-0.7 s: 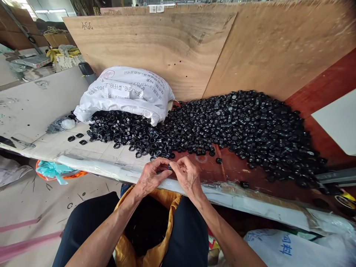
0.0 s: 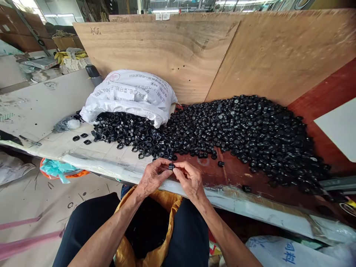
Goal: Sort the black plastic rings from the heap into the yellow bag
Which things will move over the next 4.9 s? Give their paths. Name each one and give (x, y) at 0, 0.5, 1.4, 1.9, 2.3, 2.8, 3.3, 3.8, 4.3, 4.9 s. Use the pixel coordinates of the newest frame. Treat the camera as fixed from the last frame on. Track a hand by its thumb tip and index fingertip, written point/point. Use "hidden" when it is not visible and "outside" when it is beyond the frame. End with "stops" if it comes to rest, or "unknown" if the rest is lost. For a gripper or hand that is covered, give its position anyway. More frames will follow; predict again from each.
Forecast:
black plastic ring: (171, 167) (166, 177) hidden hidden hidden hidden hidden hidden hidden hidden
left hand: (172, 171)/(172, 165) (168, 181)/(167, 174) (164, 171)/(164, 167) (167, 165)/(166, 158) (167, 166)/(166, 161) (167, 167)/(167, 162) (166, 167)/(167, 162) (166, 166)/(166, 161) (165, 171)/(167, 166) (170, 160)/(171, 154)
right hand: (175, 168)/(173, 168) (171, 174)/(170, 180) (178, 163)/(176, 155) (174, 163)/(168, 159) (172, 164)/(169, 162) (170, 164)/(166, 164) (169, 164)/(167, 163) (168, 166)/(170, 171) (168, 170)/(166, 170) (188, 153)/(191, 144)

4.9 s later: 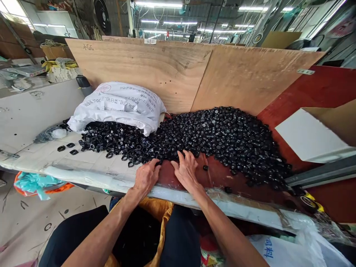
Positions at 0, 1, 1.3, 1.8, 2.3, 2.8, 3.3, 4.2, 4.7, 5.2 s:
black plastic ring: hidden hidden (154, 177) (155, 173) (155, 173) (156, 172) (156, 172) (156, 176) (148, 194) (148, 203)
left hand: (160, 167)/(161, 161) (157, 179)/(157, 174) (156, 178)/(157, 173) (155, 177)/(156, 170) (156, 176)/(154, 170) (157, 177)/(155, 172) (157, 177)/(155, 172) (157, 181)/(156, 176) (147, 199)/(148, 192) (146, 207)/(148, 200)
right hand: (176, 160)/(179, 152) (174, 175)/(171, 173) (169, 173)/(168, 172) (159, 174)/(158, 168) (159, 174)/(157, 170) (157, 173)/(158, 176) (158, 174)/(157, 175) (158, 178)/(158, 180) (151, 196)/(149, 195) (150, 198)/(152, 205)

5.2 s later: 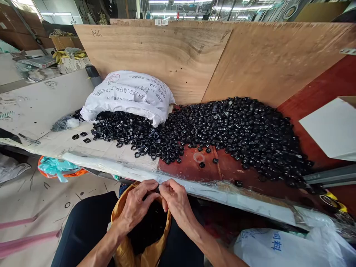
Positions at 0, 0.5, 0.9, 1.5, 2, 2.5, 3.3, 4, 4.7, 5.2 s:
black plastic ring: (157, 190) (148, 216) hidden hidden hidden hidden hidden hidden hidden hidden
left hand: (156, 193)/(158, 186) (155, 205)/(152, 201) (161, 159)/(164, 158) (162, 166)/(164, 160) (165, 166)/(168, 160) (166, 167)/(167, 160) (165, 167)/(166, 163) stops
right hand: (159, 185)/(161, 191) (166, 176)/(168, 183) (168, 164)/(168, 163) (172, 163)/(170, 162) (170, 165)/(171, 163) (172, 164)/(172, 161) (166, 165)/(170, 169) (170, 165)/(165, 162) (170, 161)/(171, 171) (167, 164)/(168, 167)

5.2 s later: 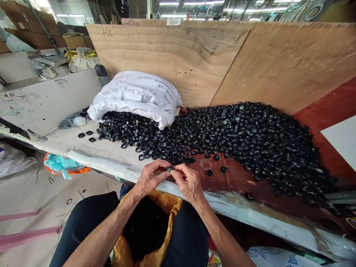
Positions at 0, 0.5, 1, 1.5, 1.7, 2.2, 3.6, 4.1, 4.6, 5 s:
black plastic ring: (170, 169) (163, 190) hidden hidden hidden hidden hidden hidden hidden hidden
black plastic ring: hidden hidden hidden (159, 167) (161, 166) (162, 167) (168, 167) stops
black plastic oval insert: hidden hidden hidden (167, 171) (167, 172) (173, 166) (171, 167) (171, 163) hidden hidden
left hand: (171, 173)/(170, 169) (157, 197)/(164, 193) (159, 164)/(159, 162) (160, 169)/(162, 164) (160, 170)/(161, 164) (160, 170)/(166, 165) (168, 172)/(169, 165) stops
right hand: (173, 170)/(173, 173) (163, 193)/(163, 196) (187, 167)/(184, 164) (176, 170)/(173, 166) (169, 174)/(166, 170) (172, 169)/(171, 167) (169, 169)/(171, 169) (172, 167)/(171, 162) (175, 163)/(177, 176) (171, 168)/(171, 169)

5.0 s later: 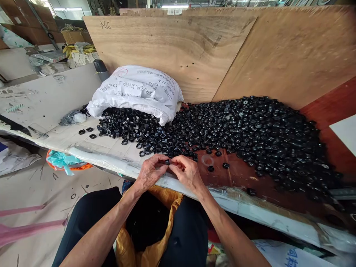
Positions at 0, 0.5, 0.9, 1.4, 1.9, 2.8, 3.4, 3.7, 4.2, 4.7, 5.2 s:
black plastic oval insert: hidden hidden hidden hidden (160, 229) (173, 159) (175, 159) (172, 160) (167, 162) stops
right hand: (171, 164)/(171, 165) (176, 161)/(176, 165) (157, 224)/(153, 226) (155, 239)/(156, 230) (155, 228)/(157, 227) (174, 162)/(172, 157) (177, 161)/(176, 158) (173, 163)/(175, 165) (170, 161)/(169, 166) (171, 160)/(170, 168) (171, 163)/(167, 161)

